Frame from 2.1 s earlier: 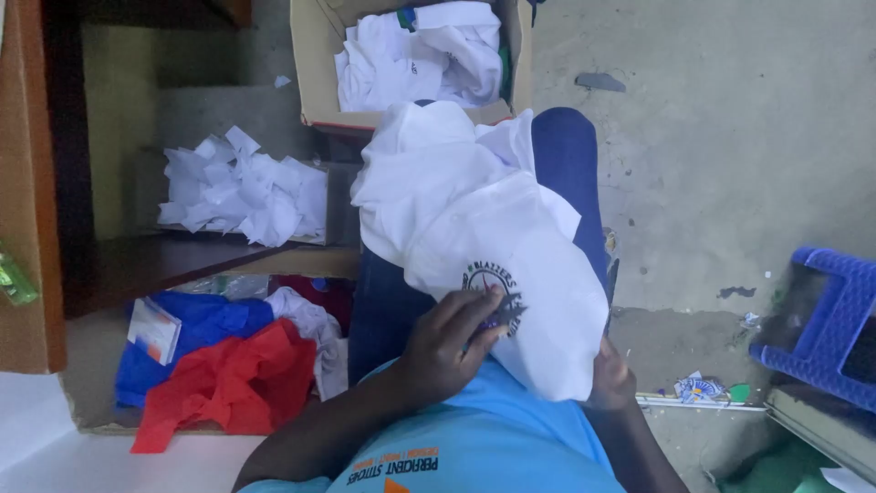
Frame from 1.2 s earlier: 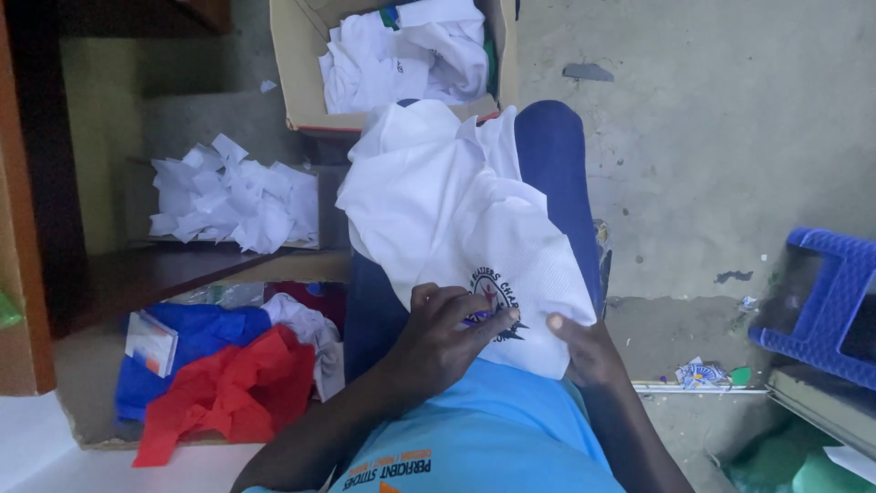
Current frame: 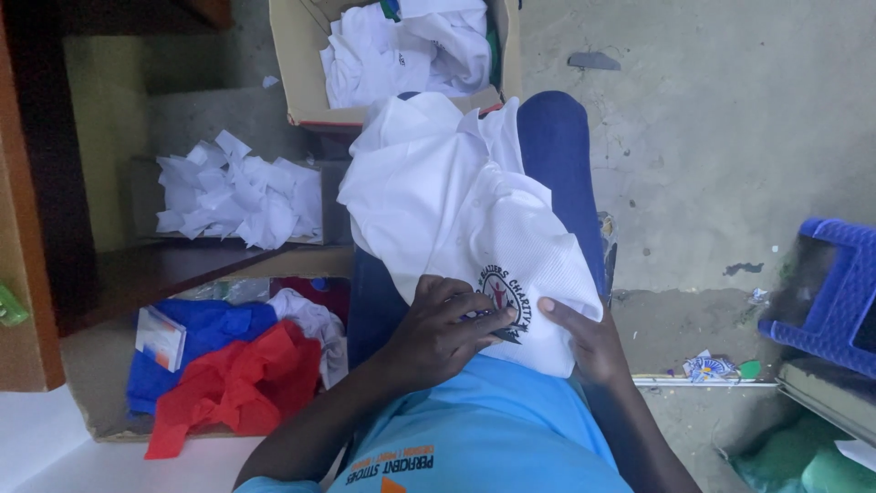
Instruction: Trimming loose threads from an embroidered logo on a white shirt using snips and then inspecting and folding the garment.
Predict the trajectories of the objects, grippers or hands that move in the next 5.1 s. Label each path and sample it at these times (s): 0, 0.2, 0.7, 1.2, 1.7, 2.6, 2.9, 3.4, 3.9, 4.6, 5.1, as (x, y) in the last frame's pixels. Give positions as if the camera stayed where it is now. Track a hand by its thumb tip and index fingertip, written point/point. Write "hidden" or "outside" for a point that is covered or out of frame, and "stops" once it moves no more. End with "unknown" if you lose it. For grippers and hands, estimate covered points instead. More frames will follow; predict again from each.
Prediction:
left hand: (494, 337)/(514, 316) (496, 339)/(515, 318) (496, 341)/(507, 329) (491, 338)/(503, 329) (490, 324)/(505, 316) (490, 326)/(511, 318) (497, 334)/(512, 309) (492, 335)/(504, 309) (494, 341)/(507, 307) (493, 337)/(513, 311) (491, 333)/(510, 318)
right hand: (548, 304)/(548, 289) (547, 301)/(544, 288) (559, 317)/(546, 316) (567, 342)/(561, 313) (553, 320)/(538, 298) (543, 316)/(544, 294) (550, 320)/(547, 288) (539, 319)/(542, 288) (543, 324)/(544, 284) (538, 320)/(538, 293) (538, 321)/(534, 291)

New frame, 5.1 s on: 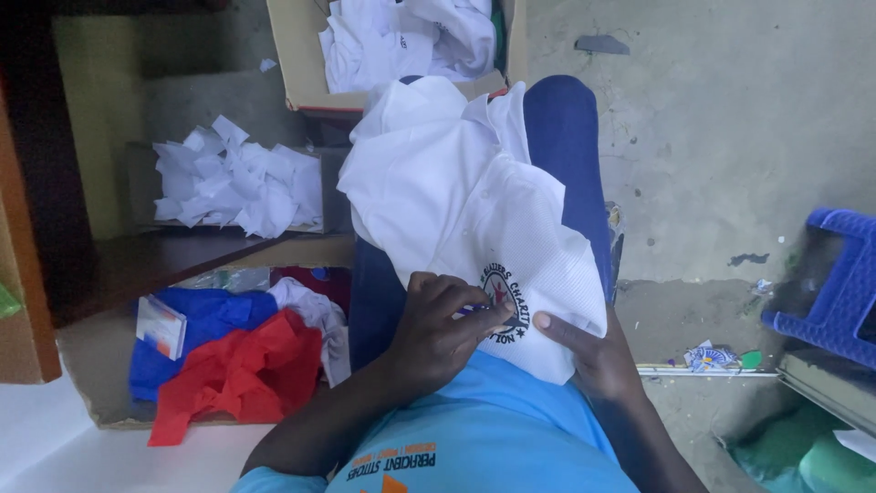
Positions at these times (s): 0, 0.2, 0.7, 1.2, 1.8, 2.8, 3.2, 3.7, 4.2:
purple thread snips: (472, 311) (469, 312) (475, 311) (471, 315) (473, 312) (473, 312) (476, 313) (484, 287) (480, 305)
left hand: (493, 327)/(512, 312) (492, 326)/(513, 306) (494, 322)/(512, 307) (497, 331)/(508, 297) (498, 332)/(508, 298) (503, 325)/(509, 297) (498, 319)/(510, 297) (507, 298)/(514, 266) (492, 319)/(515, 302)
right hand: (541, 315)/(538, 283) (541, 316)/(536, 283) (544, 318)/(541, 288) (548, 322)/(549, 277) (547, 324)/(552, 277) (548, 325)/(551, 278) (547, 324)/(555, 277) (525, 324)/(524, 296) (559, 311)/(551, 285)

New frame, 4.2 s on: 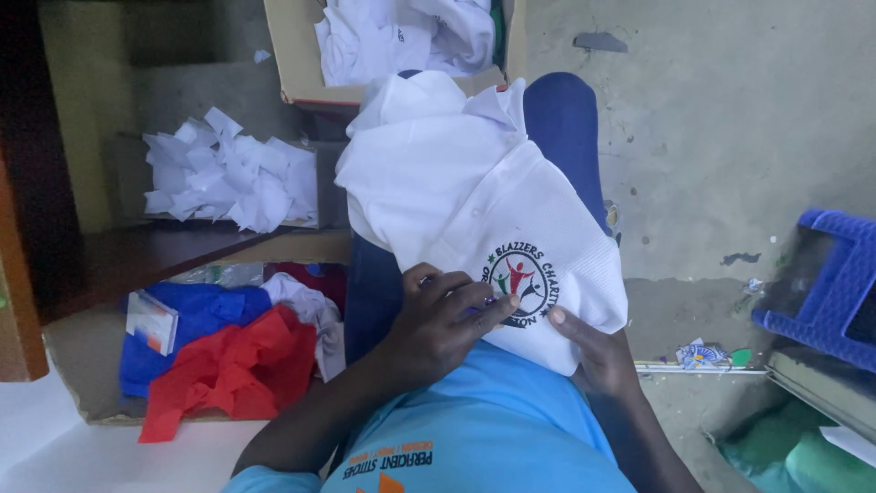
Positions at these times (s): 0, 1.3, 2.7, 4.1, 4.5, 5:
purple thread snips: (479, 305) (481, 302) (485, 298) (496, 337) (459, 317) (479, 319)
left hand: (491, 319)/(515, 302) (496, 322)/(516, 301) (497, 319)/(516, 315) (506, 342)/(516, 336) (479, 340)/(499, 283) (498, 331)/(501, 290)
right hand: (559, 311)/(550, 285) (557, 304)/(547, 283) (559, 329)/(552, 295) (512, 268)/(540, 246) (597, 310)/(580, 288) (576, 310)/(557, 285)

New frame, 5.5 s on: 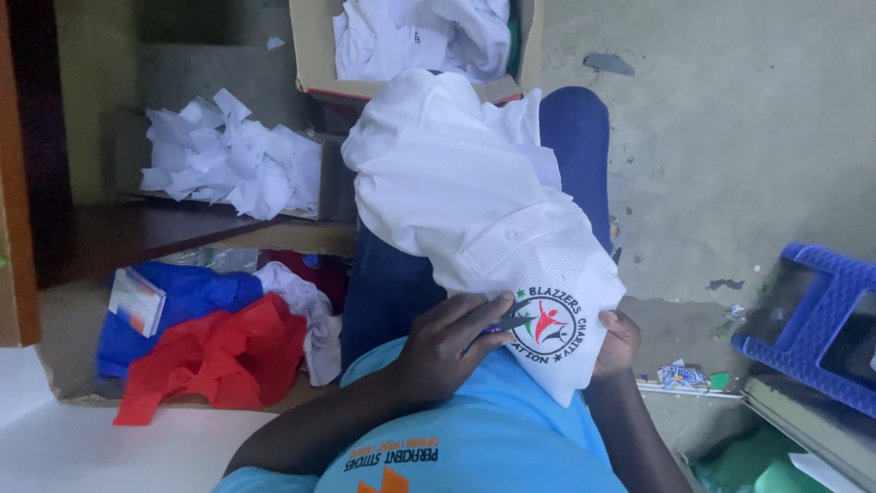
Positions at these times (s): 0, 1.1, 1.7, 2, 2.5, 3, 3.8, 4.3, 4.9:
purple thread snips: (495, 327) (491, 316) (509, 328) (508, 326) (504, 320) (502, 318) (490, 313) (488, 310) (493, 305)
left hand: (512, 337)/(516, 294) (501, 323)/(507, 294) (508, 338)/(514, 310) (504, 335)/(512, 311) (505, 323)/(514, 290) (501, 320)/(511, 289) (502, 332)/(524, 314) (499, 330)/(526, 313) (495, 328)/(523, 312)
right hand: (569, 325)/(550, 298) (591, 308)/(568, 274) (587, 309)/(560, 278) (582, 309)/(559, 277) (592, 313)/(581, 293) (583, 311)/(576, 302) (569, 301)/(567, 301) stops

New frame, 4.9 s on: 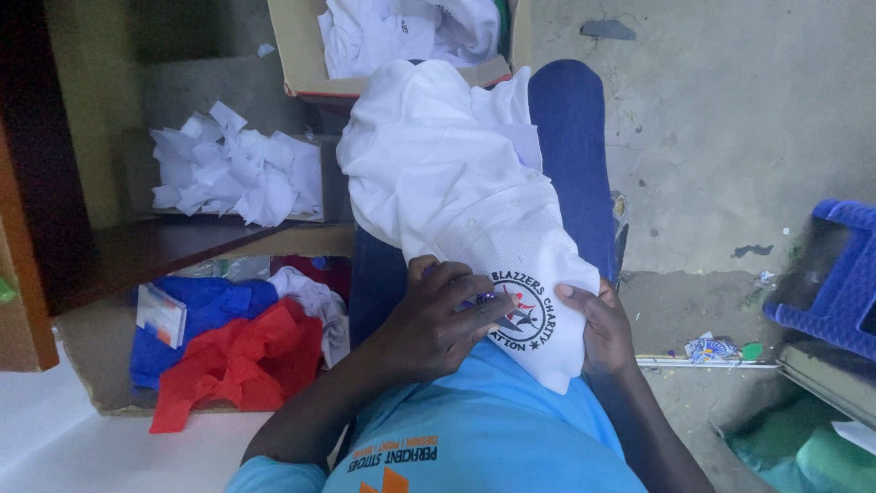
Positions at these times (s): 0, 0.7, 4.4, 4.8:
white polo shirt with round embroidered logo: (467, 214) (468, 213) (523, 243) (503, 221)
purple thread snips: (483, 299) (484, 297) (439, 281) (495, 323)
left hand: (487, 321)/(514, 304) (488, 321)/(516, 302) (460, 291)/(457, 227) (503, 331)/(510, 280)
right hand: (565, 289)/(566, 291) (567, 287)/(568, 291) (612, 329)/(606, 248) (592, 298)/(586, 252)

